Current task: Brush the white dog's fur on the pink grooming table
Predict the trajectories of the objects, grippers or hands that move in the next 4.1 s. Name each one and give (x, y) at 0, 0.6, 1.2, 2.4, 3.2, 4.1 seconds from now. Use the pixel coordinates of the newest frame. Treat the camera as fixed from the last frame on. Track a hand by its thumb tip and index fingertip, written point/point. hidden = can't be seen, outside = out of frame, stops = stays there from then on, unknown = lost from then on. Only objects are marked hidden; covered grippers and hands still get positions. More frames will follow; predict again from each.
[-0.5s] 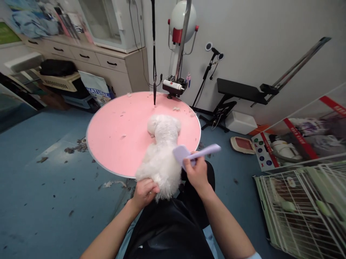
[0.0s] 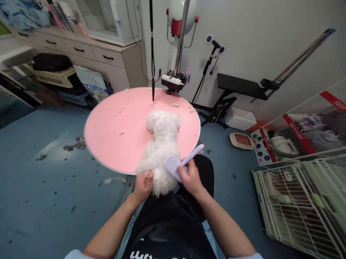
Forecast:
lavender slicker brush: (182, 163) (184, 159) (183, 157) (200, 164) (209, 155) (195, 184)
small fluffy white dog: (161, 151) (161, 151) (161, 151) (161, 151) (161, 151) (168, 139)
left hand: (152, 175)/(154, 180) (155, 176)/(157, 172) (159, 181)/(160, 180) (163, 176)/(160, 167) (142, 167)/(144, 167) (168, 159)/(166, 161)
right hand: (182, 165)/(185, 161) (185, 163)/(187, 159) (179, 163)/(182, 159) (188, 165)/(191, 160) (203, 157)/(203, 157) (193, 184)/(193, 181)

